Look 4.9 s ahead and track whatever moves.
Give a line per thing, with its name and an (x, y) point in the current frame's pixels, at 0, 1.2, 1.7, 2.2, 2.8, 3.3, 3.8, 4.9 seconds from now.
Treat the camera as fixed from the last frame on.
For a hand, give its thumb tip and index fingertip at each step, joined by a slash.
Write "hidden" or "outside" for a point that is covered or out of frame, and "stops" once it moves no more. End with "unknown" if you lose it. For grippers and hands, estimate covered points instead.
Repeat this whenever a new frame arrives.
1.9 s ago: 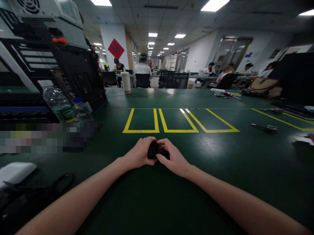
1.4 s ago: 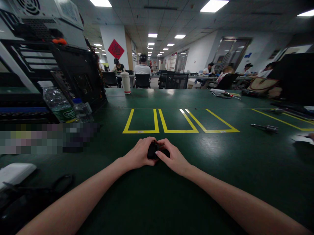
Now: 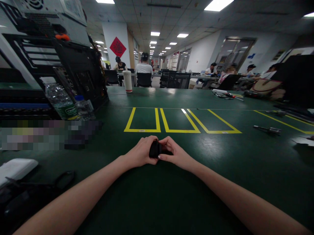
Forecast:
right hand: (160, 157)/(160, 145) (160, 157)/(159, 145) (161, 156)/(159, 144) (162, 151)/(159, 143) (161, 151)/(159, 145) (162, 153)/(161, 146) (161, 157)/(160, 145) (158, 154)/(158, 147)

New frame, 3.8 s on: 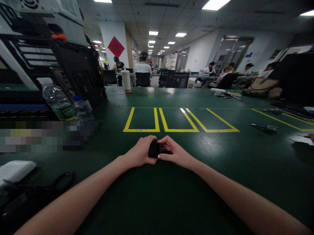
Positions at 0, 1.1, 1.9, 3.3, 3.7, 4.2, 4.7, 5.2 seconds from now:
left hand: (157, 160)/(159, 141) (158, 160)/(158, 142) (157, 159)/(159, 142) (157, 159)/(159, 142) (157, 159)/(159, 141) (158, 160)/(159, 142) (159, 161)/(159, 141) (161, 151)/(158, 140)
right hand: (160, 157)/(159, 145) (157, 154)/(157, 147) (157, 152)/(157, 146) (159, 152)/(157, 147) (158, 151)/(157, 144) stops

